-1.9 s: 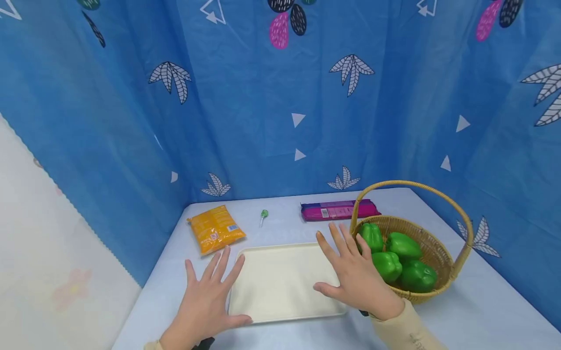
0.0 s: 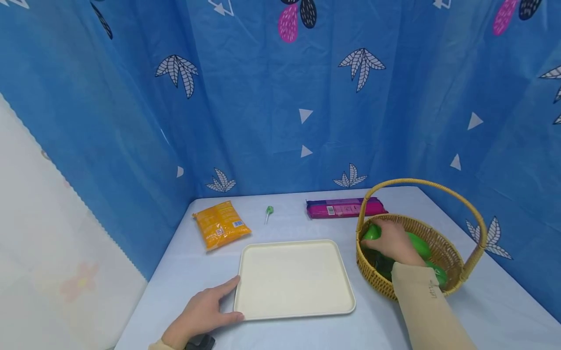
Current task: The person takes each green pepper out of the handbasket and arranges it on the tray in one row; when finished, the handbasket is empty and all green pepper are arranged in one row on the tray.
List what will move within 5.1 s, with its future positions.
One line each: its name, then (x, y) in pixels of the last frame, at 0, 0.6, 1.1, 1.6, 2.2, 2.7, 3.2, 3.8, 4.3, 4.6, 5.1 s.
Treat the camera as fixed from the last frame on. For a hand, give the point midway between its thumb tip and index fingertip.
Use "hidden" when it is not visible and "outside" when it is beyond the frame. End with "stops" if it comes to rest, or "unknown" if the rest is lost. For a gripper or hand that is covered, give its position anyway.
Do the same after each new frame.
green bell pepper: (372, 236) (371, 241) (371, 240) (371, 239) (371, 237) (371, 237) (371, 238) (379, 228) (360, 233) (311, 240) (257, 247)
right hand: (369, 233) (371, 234) (375, 233) (382, 227) (378, 231) (374, 234) (374, 234) (381, 226) (360, 230) (307, 241) (252, 250)

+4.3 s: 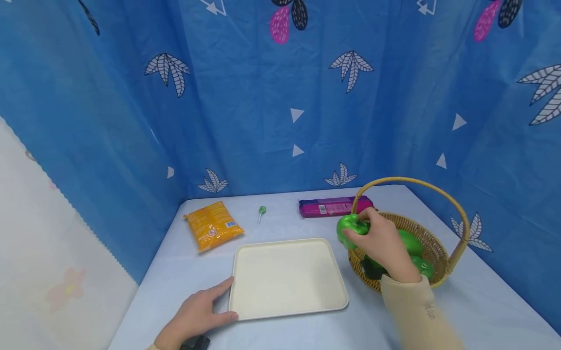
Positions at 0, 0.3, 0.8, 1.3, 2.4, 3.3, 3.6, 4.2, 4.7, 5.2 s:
green bell pepper: (352, 231) (304, 239) (250, 247) stops
green bell pepper: (374, 262) (374, 262) (374, 262) (374, 262) (374, 262) (380, 259) (380, 258) (378, 254) (373, 251) (370, 247)
right hand: (351, 228) (301, 240) (246, 250) (242, 251) (300, 219) (363, 244) (368, 241) (372, 231) (359, 233) (361, 235)

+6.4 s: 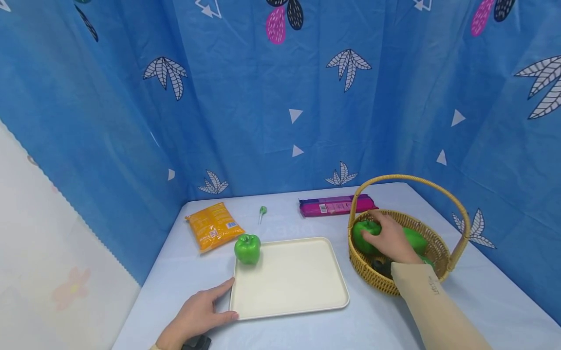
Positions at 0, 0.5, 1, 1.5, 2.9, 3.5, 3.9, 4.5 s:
green bell pepper: (366, 236) (367, 235) (367, 234) (370, 226) (274, 244) stops
right hand: (367, 225) (368, 230) (368, 231) (373, 220) (269, 241) (267, 242) (268, 240) (294, 224)

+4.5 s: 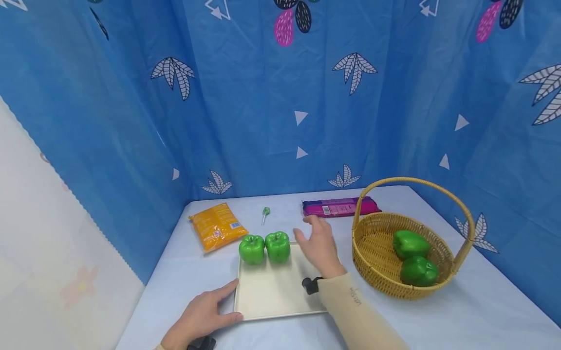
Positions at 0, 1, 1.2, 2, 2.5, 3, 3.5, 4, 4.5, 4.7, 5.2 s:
green bell pepper: (411, 245) (398, 234) (396, 232) (376, 234) (377, 236) (376, 235) (375, 235) (382, 223) (354, 228) (325, 238) (305, 245)
right hand: (300, 225) (398, 228) (397, 232) (380, 223) (384, 226) (374, 231) (374, 230) (381, 219) (352, 226) (322, 237) (301, 245)

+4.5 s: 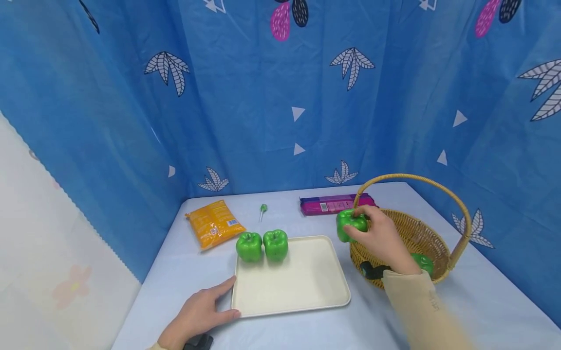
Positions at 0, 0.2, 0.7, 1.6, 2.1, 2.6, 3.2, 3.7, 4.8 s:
green bell pepper: (352, 226) (323, 236) (303, 242) stops
dark green bell pepper: (421, 265) (421, 265) (421, 265) (421, 265) hidden hidden hidden (392, 258) (381, 251)
right hand: (350, 223) (320, 234) (299, 243) (310, 230) (375, 209) (396, 235) (394, 251) (390, 238) (370, 234)

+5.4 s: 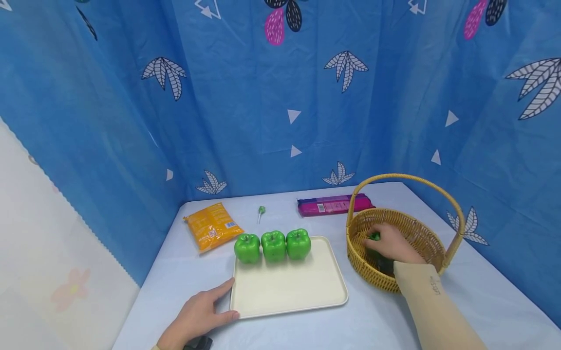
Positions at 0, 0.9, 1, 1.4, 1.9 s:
dark green bell pepper: (376, 244) (374, 234) (374, 235) (369, 236) (369, 229)
right hand: (366, 241) (374, 234) (373, 235) (372, 236) (371, 230)

